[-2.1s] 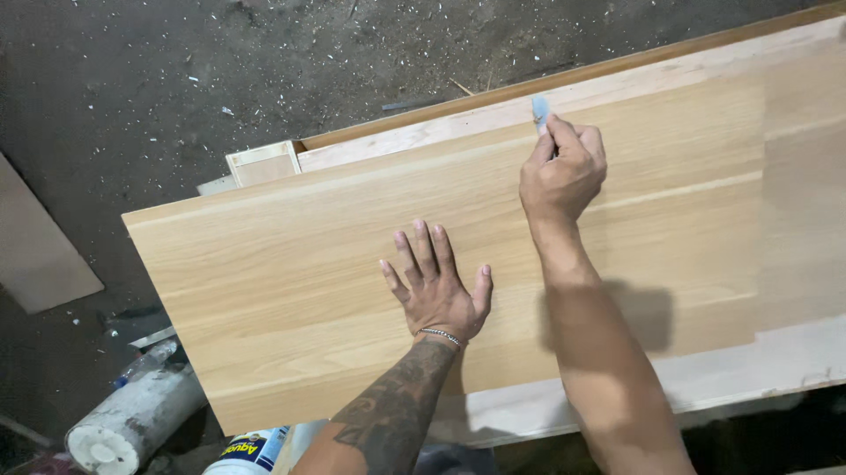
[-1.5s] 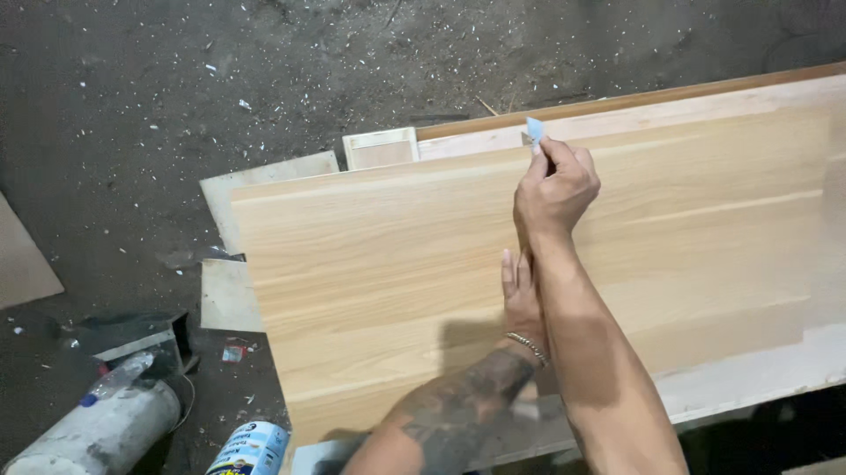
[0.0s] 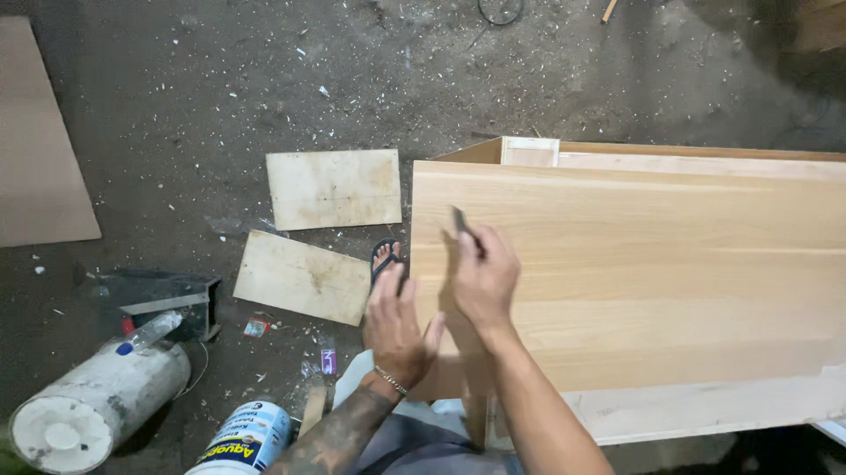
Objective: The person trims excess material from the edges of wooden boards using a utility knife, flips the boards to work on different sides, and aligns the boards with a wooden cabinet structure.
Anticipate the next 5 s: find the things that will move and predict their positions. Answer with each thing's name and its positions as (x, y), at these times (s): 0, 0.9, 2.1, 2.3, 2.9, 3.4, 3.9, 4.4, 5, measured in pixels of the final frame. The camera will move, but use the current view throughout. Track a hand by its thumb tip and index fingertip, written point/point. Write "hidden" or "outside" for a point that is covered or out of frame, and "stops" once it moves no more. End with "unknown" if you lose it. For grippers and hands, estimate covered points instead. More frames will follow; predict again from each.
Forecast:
metal utility knife blade: (461, 223) (623, 466) outside (688, 452) (805, 368) (794, 363) (674, 366) (464, 384) (473, 428)
oak-laminated board with white underside: (661, 284) (557, 210) (594, 259) stops
left hand: (445, 308)/(409, 272) (429, 321)/(400, 335) outside outside outside outside (362, 462)/(350, 453) (331, 449)/(323, 436) (418, 390)/(391, 349)
right hand: (459, 238)/(453, 231) outside/(616, 464) outside (695, 466)/(704, 465) (810, 380)/(815, 373) (794, 370)/(800, 363) (680, 377)/(684, 369) (462, 393)/(470, 380) (471, 438)/(471, 420)

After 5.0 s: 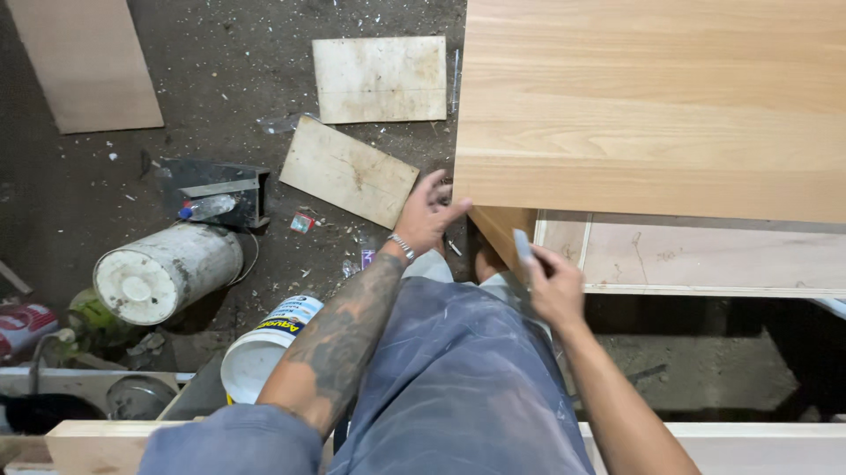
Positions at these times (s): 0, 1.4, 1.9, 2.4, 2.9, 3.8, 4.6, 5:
metal utility knife blade: (524, 248) (476, 177) (473, 181) (562, 211) hidden hidden hidden hidden
oak-laminated board with white underside: (681, 99) (681, 99) (681, 99) (681, 99) (681, 99) (687, 104) (784, 187) (844, 180)
left hand: (468, 199)/(440, 171) (348, 313)/(339, 313) (359, 298)/(351, 294) (422, 252)/(414, 237) (452, 217)/(434, 206) (509, 201)/(503, 217) (656, 302)/(656, 305) (705, 275)/(698, 297)
right hand: (521, 257)/(522, 241) (481, 169)/(478, 172) (481, 175)/(476, 179) (554, 219)/(549, 220) (757, 286)/(752, 285) outside outside outside

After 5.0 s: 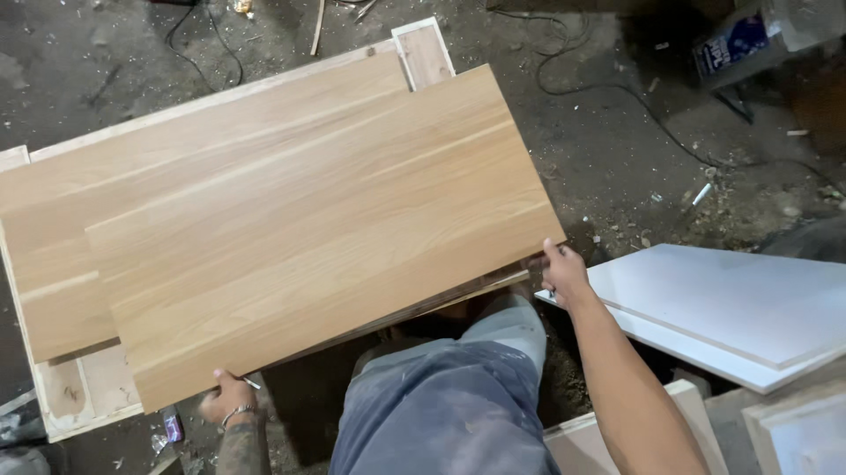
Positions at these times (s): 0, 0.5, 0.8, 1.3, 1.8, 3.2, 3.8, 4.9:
metal utility knife blade: hidden (565, 188) (518, 166) (507, 140) (517, 163) (510, 152) (492, 116) (495, 100)
oak-laminated board with white underside: (330, 237) (351, 230) (371, 213) (394, 190) (405, 180) (408, 178) stops
left hand: (215, 366)/(240, 385) (424, 190)/(389, 187) (443, 139)/(400, 134) (445, 134)/(404, 125) (450, 136)/(408, 122) (455, 134)/(411, 119) stops
right hand: (554, 237)/(550, 246) (570, 193)/(563, 191) (522, 171)/(515, 168) (510, 135)/(510, 137) (518, 161)/(523, 164) (509, 146)/(513, 150) (494, 114)/(499, 117) (494, 97)/(496, 99)

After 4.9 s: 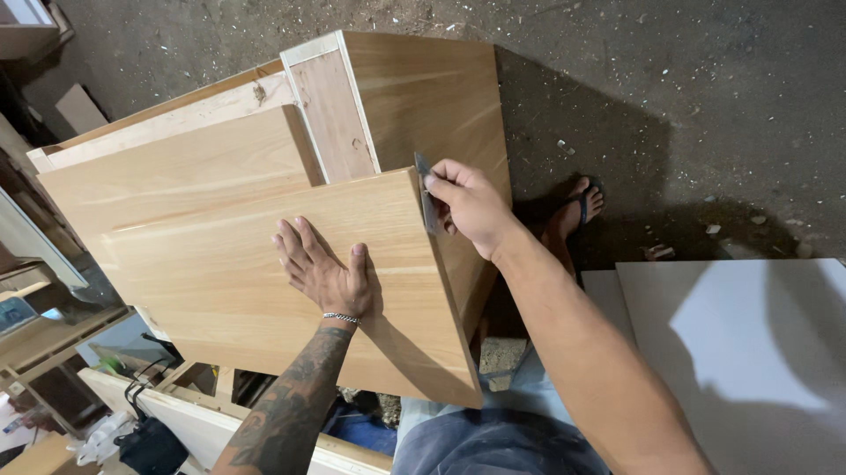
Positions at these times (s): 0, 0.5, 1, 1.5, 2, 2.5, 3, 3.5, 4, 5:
metal utility knife blade: (426, 193) (419, 187) (443, 274) (448, 282) (459, 309) (454, 321) (477, 394) (468, 373) (468, 372) hidden
oak-laminated board with white underside: (301, 284) (301, 277) (297, 273) (305, 263) (310, 262) (304, 261) (306, 263) (311, 271) (308, 279) (251, 330)
left hand: (364, 245)/(298, 219) (359, 242)/(295, 217) (355, 238)/(293, 215) (350, 236)/(295, 213) (400, 305)/(328, 259) (427, 372)/(358, 318) (427, 367)/(358, 316) (427, 371)/(359, 321) (429, 372)/(358, 322) (457, 468)/(454, 439)
right hand: (427, 184)/(426, 192) (420, 188)/(415, 175) (441, 269)/(442, 264) (447, 280)/(446, 277) (465, 307)/(461, 298) (453, 321)/(455, 313) (475, 389)/(473, 384) (473, 381)/(471, 373) (475, 381)/(474, 371) (586, 366)/(579, 359)

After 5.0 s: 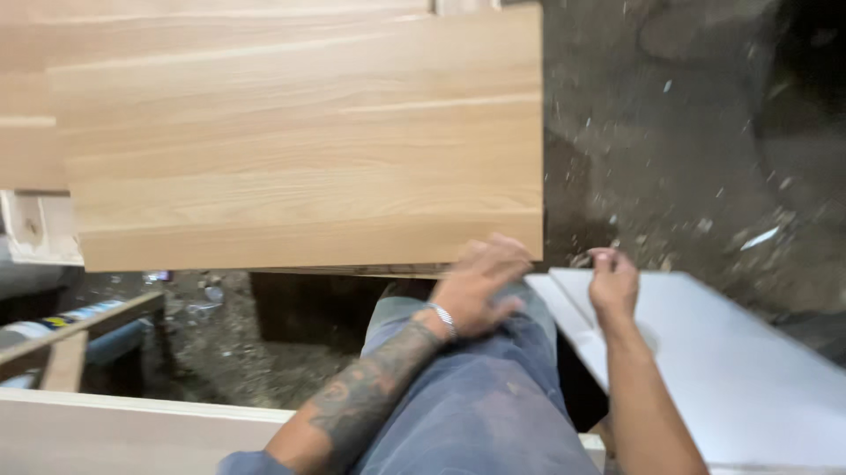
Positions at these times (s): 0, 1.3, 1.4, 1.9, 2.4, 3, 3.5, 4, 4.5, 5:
metal utility knife blade: hidden hidden (564, 141) (612, 111) (725, 39) (793, 130) (722, 104) (706, 57) (647, 19) (576, 11)
oak-laminated board with white underside: (311, 152) (285, 168) (288, 168) (226, 174) (48, 115) (103, 105) (205, 107) (220, 110) (187, 87) (171, 91)
left hand: (521, 317)/(523, 281) (350, 253)/(363, 269) (343, 253)/(351, 261) (157, 251)/(177, 266) outside (84, 125)/outside (139, 142)/(47, 112) (141, 140)/(47, 118) (125, 123)/(28, 108) (118, 123)/(22, 105)
right hand: (603, 252)/(593, 253) (531, 120)/(538, 147) (538, 128)/(547, 155) (558, 226)/(569, 266) (700, 27)/(663, 56) (808, 122)/(808, 102) (730, 76)/(773, 45) (713, 53)/(756, 21) (653, 43)/(682, 3) (568, 53)/(580, 18)

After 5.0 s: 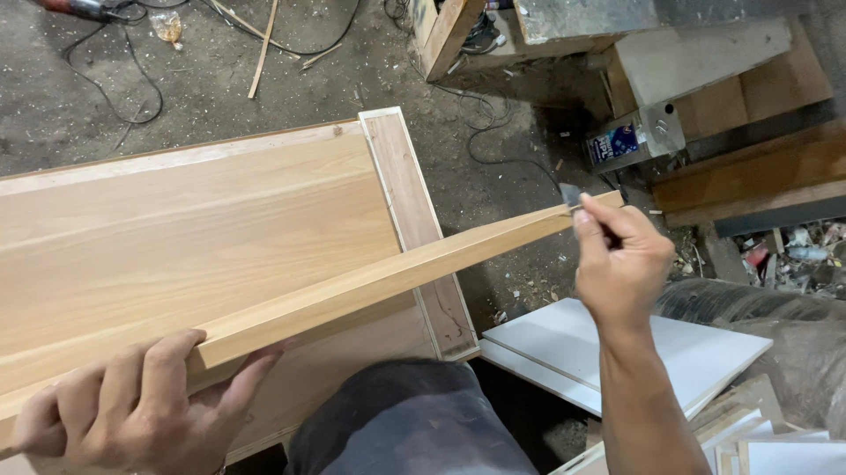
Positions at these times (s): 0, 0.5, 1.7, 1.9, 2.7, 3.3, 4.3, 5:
metal utility knife blade: (572, 201) (581, 204) (608, 210) (605, 217) (599, 211) (609, 203) (603, 194) (610, 205)
oak-laminated board with white underside: (337, 293) (337, 304) (337, 280) (337, 269) (337, 290) (339, 293) (315, 298) (316, 299)
left hand: (280, 331)/(188, 347) (295, 353)/(204, 358) (281, 321)/(188, 334) (269, 301)/(178, 319) (248, 364)/(171, 350) (245, 367)/(164, 353) (175, 367)/(113, 358) (173, 366)/(97, 362)
right hand: (576, 217)/(575, 203) (585, 214)/(588, 199) (609, 228)/(604, 205) (622, 224)/(612, 221) (614, 230)/(597, 228) (633, 228)/(614, 219) (616, 182)/(608, 181) (618, 200)/(615, 199)

